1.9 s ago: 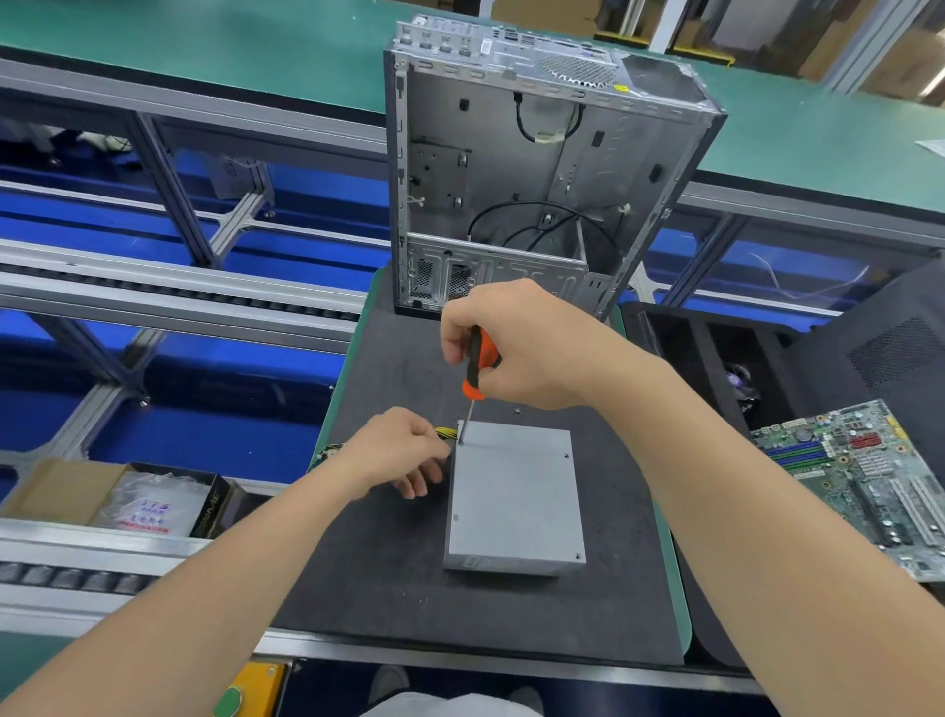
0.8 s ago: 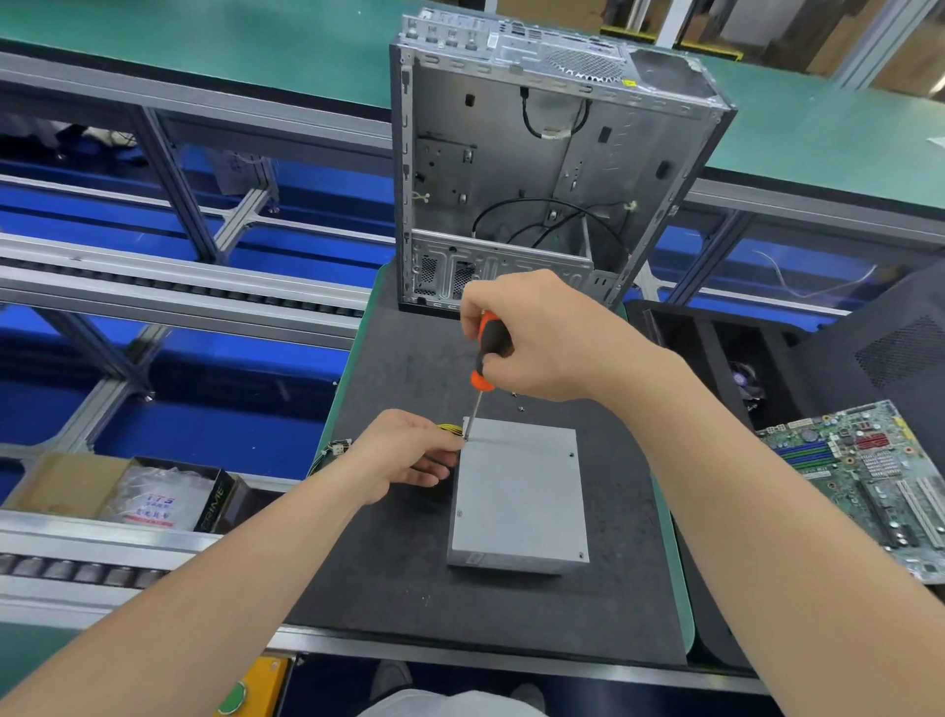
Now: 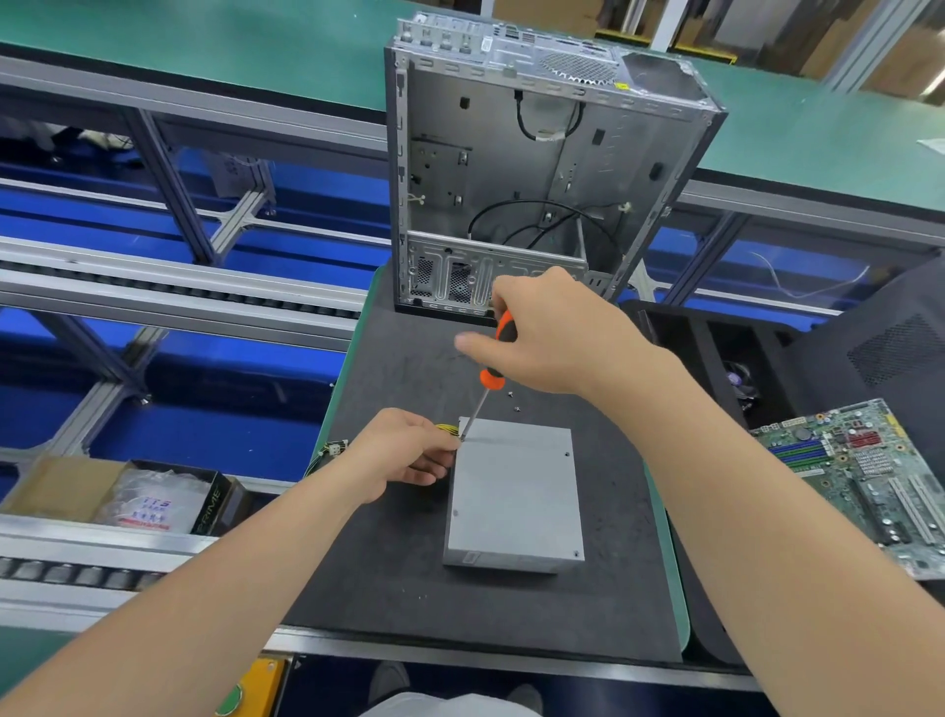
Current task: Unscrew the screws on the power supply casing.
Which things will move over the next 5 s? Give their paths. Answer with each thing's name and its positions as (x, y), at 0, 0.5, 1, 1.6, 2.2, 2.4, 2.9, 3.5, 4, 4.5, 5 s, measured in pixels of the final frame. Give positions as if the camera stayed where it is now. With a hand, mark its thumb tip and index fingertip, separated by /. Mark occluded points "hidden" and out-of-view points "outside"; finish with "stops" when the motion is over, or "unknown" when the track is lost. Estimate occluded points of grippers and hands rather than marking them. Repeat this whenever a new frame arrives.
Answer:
orange and black screwdriver: (495, 371) (496, 375) (500, 375) (502, 373) (501, 375) (505, 377) (504, 377) (514, 377) (526, 371) (562, 352) (624, 364)
left hand: (458, 443)/(451, 449) (458, 444)/(450, 451) (458, 444)/(450, 451) (459, 444)/(450, 452) (458, 443)/(451, 451) (457, 444)/(450, 451) (460, 444)/(451, 451) (458, 443)/(450, 451) (466, 442)/(464, 429) (479, 400)/(469, 401) (512, 417)/(515, 406)
right hand: (469, 338)/(506, 328) (490, 348)/(493, 334) (493, 347)/(496, 332) (492, 354)/(494, 329) (501, 377)/(497, 335) (483, 337)/(511, 337) (487, 334)/(511, 334) (508, 334)/(523, 332) (537, 327)/(542, 325) (573, 312)/(580, 316) (637, 334)/(646, 344)

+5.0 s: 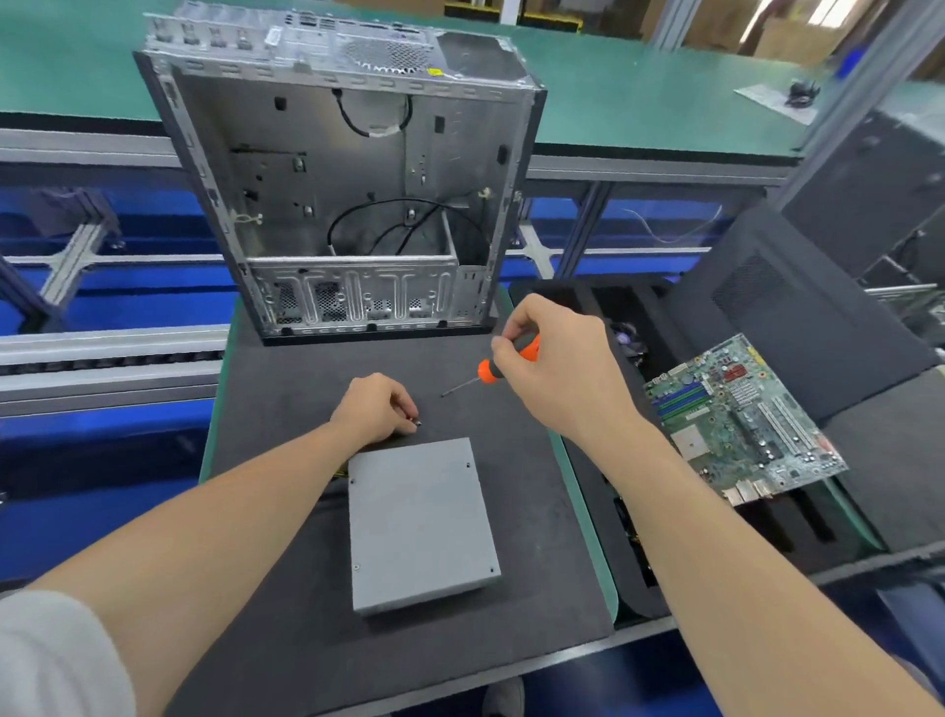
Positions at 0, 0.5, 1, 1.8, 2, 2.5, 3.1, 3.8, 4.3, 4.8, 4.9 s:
orange and black screwdriver: (495, 368) (449, 371) (370, 466) (365, 479) (357, 490) (346, 529) (348, 515) (323, 520) stops
left hand: (412, 433)/(412, 422) (393, 412)/(406, 411) (355, 542)/(370, 542) (351, 544)/(363, 542) (350, 549)/(362, 547) (354, 543)/(366, 558) (370, 540)/(365, 540) (350, 545)/(347, 524) (358, 536)/(357, 513) (377, 530)/(349, 497) (360, 529)/(355, 501)
right hand: (501, 334)/(512, 343) (443, 337)/(466, 322) (336, 423)/(357, 399) (339, 429)/(366, 411) (330, 447)/(351, 423) (280, 477)/(374, 462) (281, 502)/(343, 476) (320, 546)/(292, 543) (347, 527)/(314, 547) (281, 484)/(310, 469) (319, 505)/(306, 497)

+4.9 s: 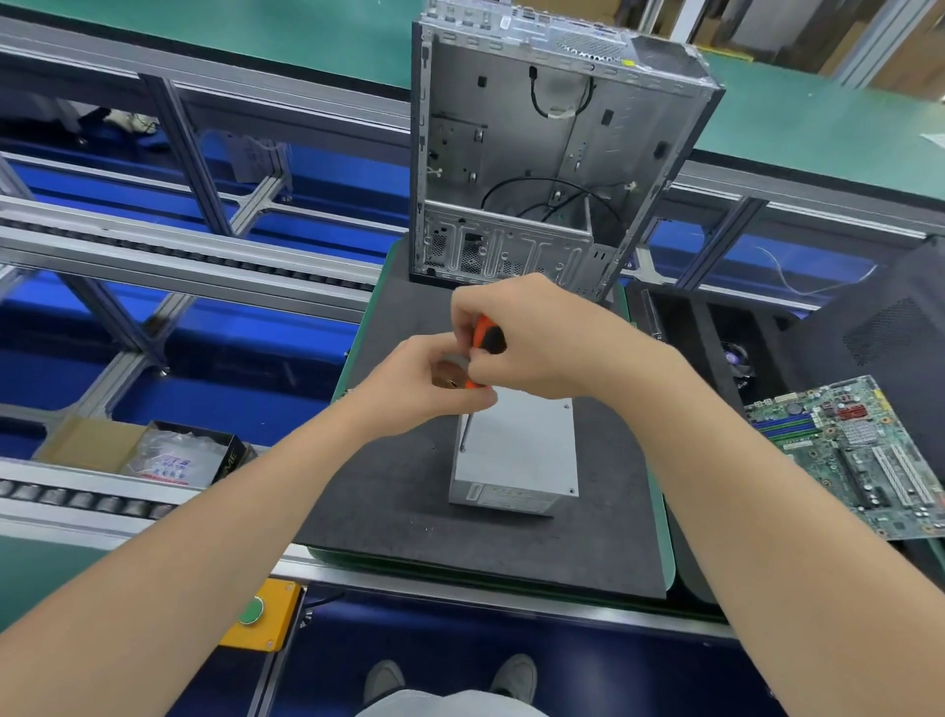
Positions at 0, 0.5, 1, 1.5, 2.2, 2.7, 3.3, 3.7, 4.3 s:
orange and black screwdriver: (477, 375) (479, 378) (484, 377) (485, 377) (487, 378) (497, 371) (500, 375) (507, 372) (521, 355)
left hand: (493, 397)/(492, 378) (507, 404)/(491, 370) (508, 404)/(487, 366) (505, 406)/(490, 372) (490, 406)/(490, 388) (478, 412)/(490, 395) (471, 449)/(466, 447) (471, 447)/(468, 447) (461, 400)/(456, 402)
right hand: (479, 357)/(472, 349) (462, 333)/(480, 331) (464, 322)/(495, 326) (463, 329)/(484, 322) (488, 355)/(473, 334) (492, 325)/(495, 319) (490, 328)/(497, 323) (498, 323)/(505, 320) (514, 310)/(522, 309)

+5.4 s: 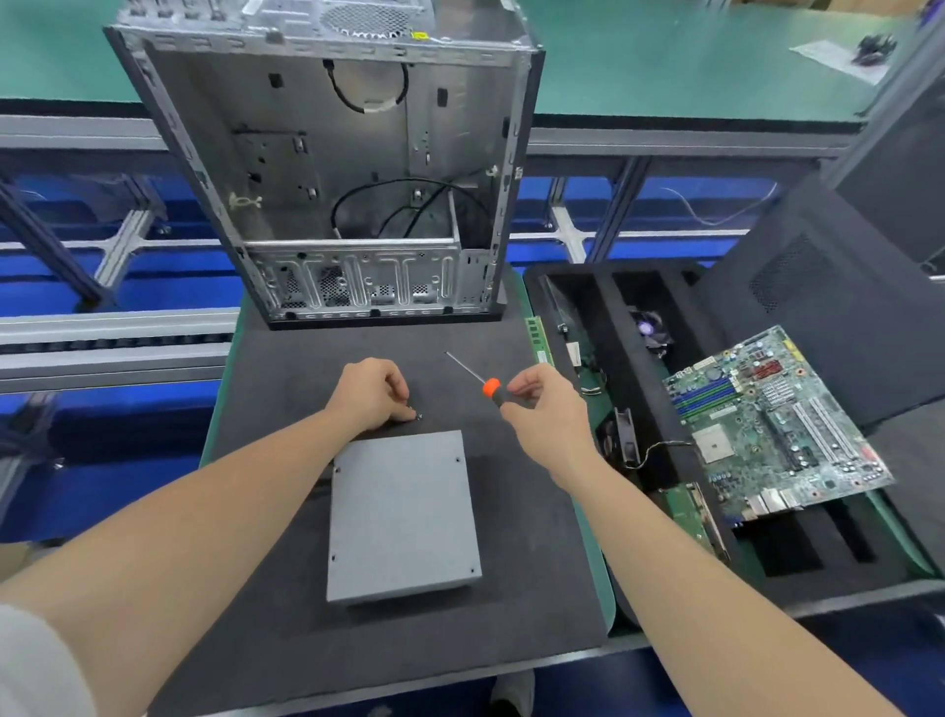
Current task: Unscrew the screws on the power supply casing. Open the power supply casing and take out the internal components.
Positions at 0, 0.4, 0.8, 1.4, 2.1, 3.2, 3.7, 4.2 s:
orange and black screwdriver: (498, 392) (498, 404) (496, 474) (433, 636) stops
grey metal power supply cover: (402, 513) (402, 513) (402, 513) (402, 513) (405, 518) (345, 550) (346, 544) (339, 549)
power supply base with circuit board and cables: (402, 522) (402, 522) (402, 522) (402, 522) (407, 531) (330, 521) (340, 520) (343, 558)
left hand: (413, 424)/(402, 404) (388, 381)/(378, 381) (351, 432)/(380, 416) (320, 525)/(285, 527) (352, 569)/(386, 551) (248, 511)/(239, 507) (328, 521)/(259, 469) (304, 497)/(304, 496)
right hand: (507, 404)/(512, 388) (501, 414)/(498, 399) (515, 445)/(507, 431) (457, 413)/(458, 401) (296, 467)/(320, 458) (356, 447)/(358, 461) (388, 439)/(382, 465) (371, 457)/(370, 463)

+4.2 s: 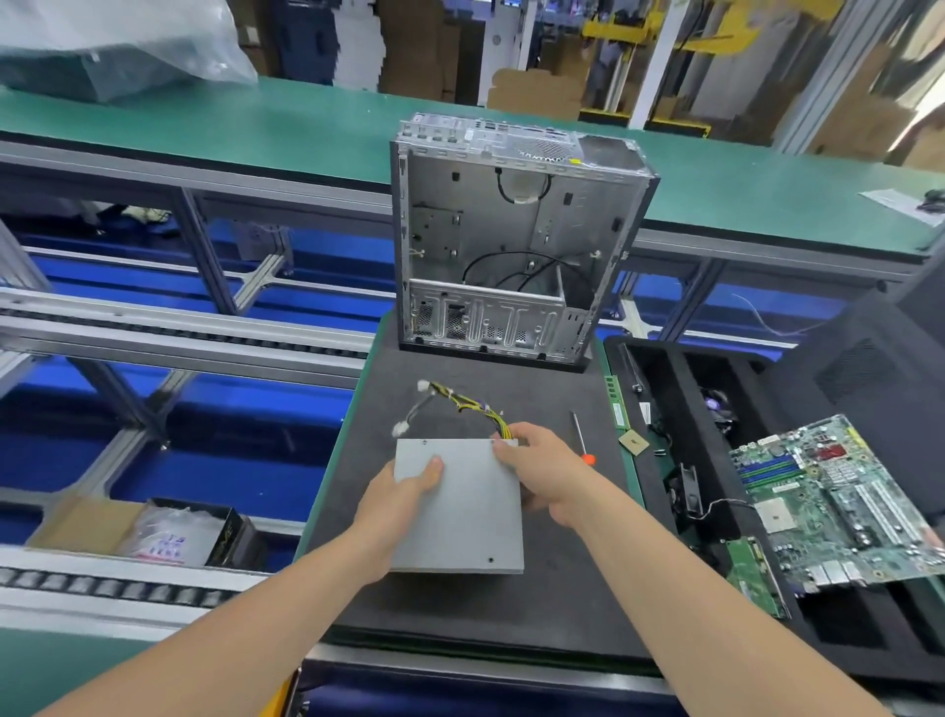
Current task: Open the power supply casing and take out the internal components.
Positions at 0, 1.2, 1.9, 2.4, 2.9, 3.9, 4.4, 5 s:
grey metal power supply cover: (459, 504) (471, 466) (466, 351) (457, 363) (427, 347) (422, 393) (432, 388) (430, 385)
left hand: (441, 458)/(432, 464) (450, 423)/(456, 447) (384, 280)/(425, 290) (417, 337)/(422, 335) (381, 333)/(393, 340) (389, 364)/(375, 373) (402, 358)/(393, 363) (515, 439)/(527, 406)
right hand: (493, 439)/(489, 445) (516, 440)/(508, 432) (506, 393)/(536, 308) (514, 386)/(519, 314) (473, 440)/(480, 414) (538, 408)/(548, 421) (542, 410)/(533, 421) (566, 417)/(550, 419)

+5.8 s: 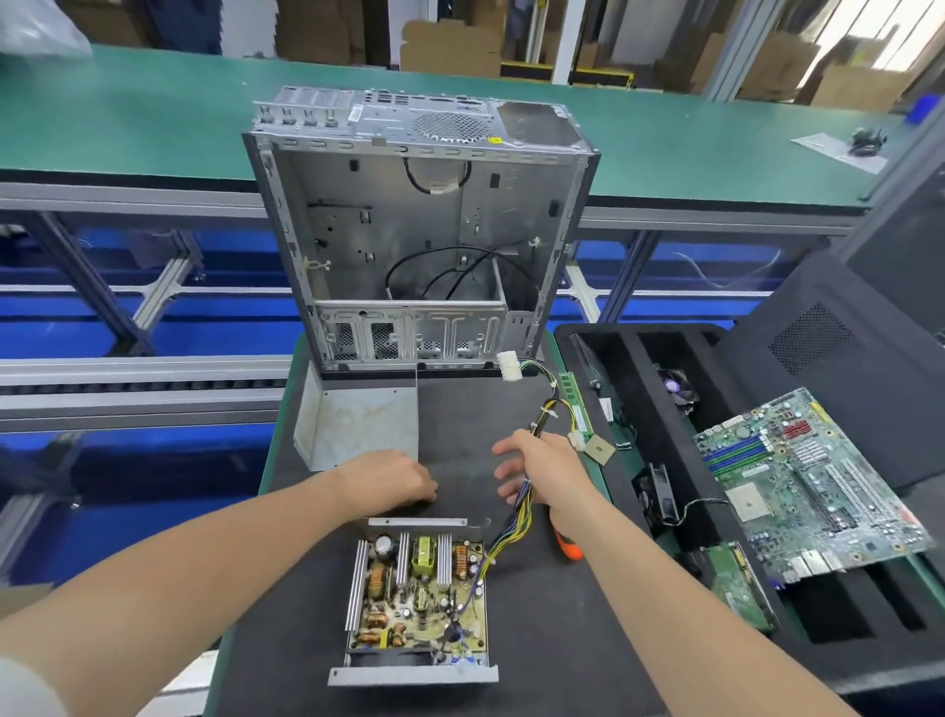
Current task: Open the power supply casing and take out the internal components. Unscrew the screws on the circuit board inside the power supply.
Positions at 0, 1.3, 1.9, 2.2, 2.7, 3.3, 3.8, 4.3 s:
orange and black screwdriver: (563, 534) (563, 534) (563, 534) (563, 534) (592, 502) (544, 502) (482, 601) (463, 607)
power supply base with circuit board and cables: (419, 600) (417, 596) (477, 557) (490, 565) (504, 578) (486, 574) (471, 600) (461, 578)
left hand: (414, 489)/(429, 492) (420, 500)/(424, 506) (492, 470)/(496, 478) (493, 474)/(491, 465) (489, 502)/(494, 468) (413, 527)/(426, 492) (453, 550)/(429, 473) (442, 614)/(393, 520)
right hand: (513, 446)/(497, 455) (506, 455)/(524, 482) (528, 475)/(556, 489) (559, 455)/(554, 482) (560, 489)/(579, 487) (527, 449)/(559, 431) (463, 520)/(486, 483) (449, 544)/(465, 513)

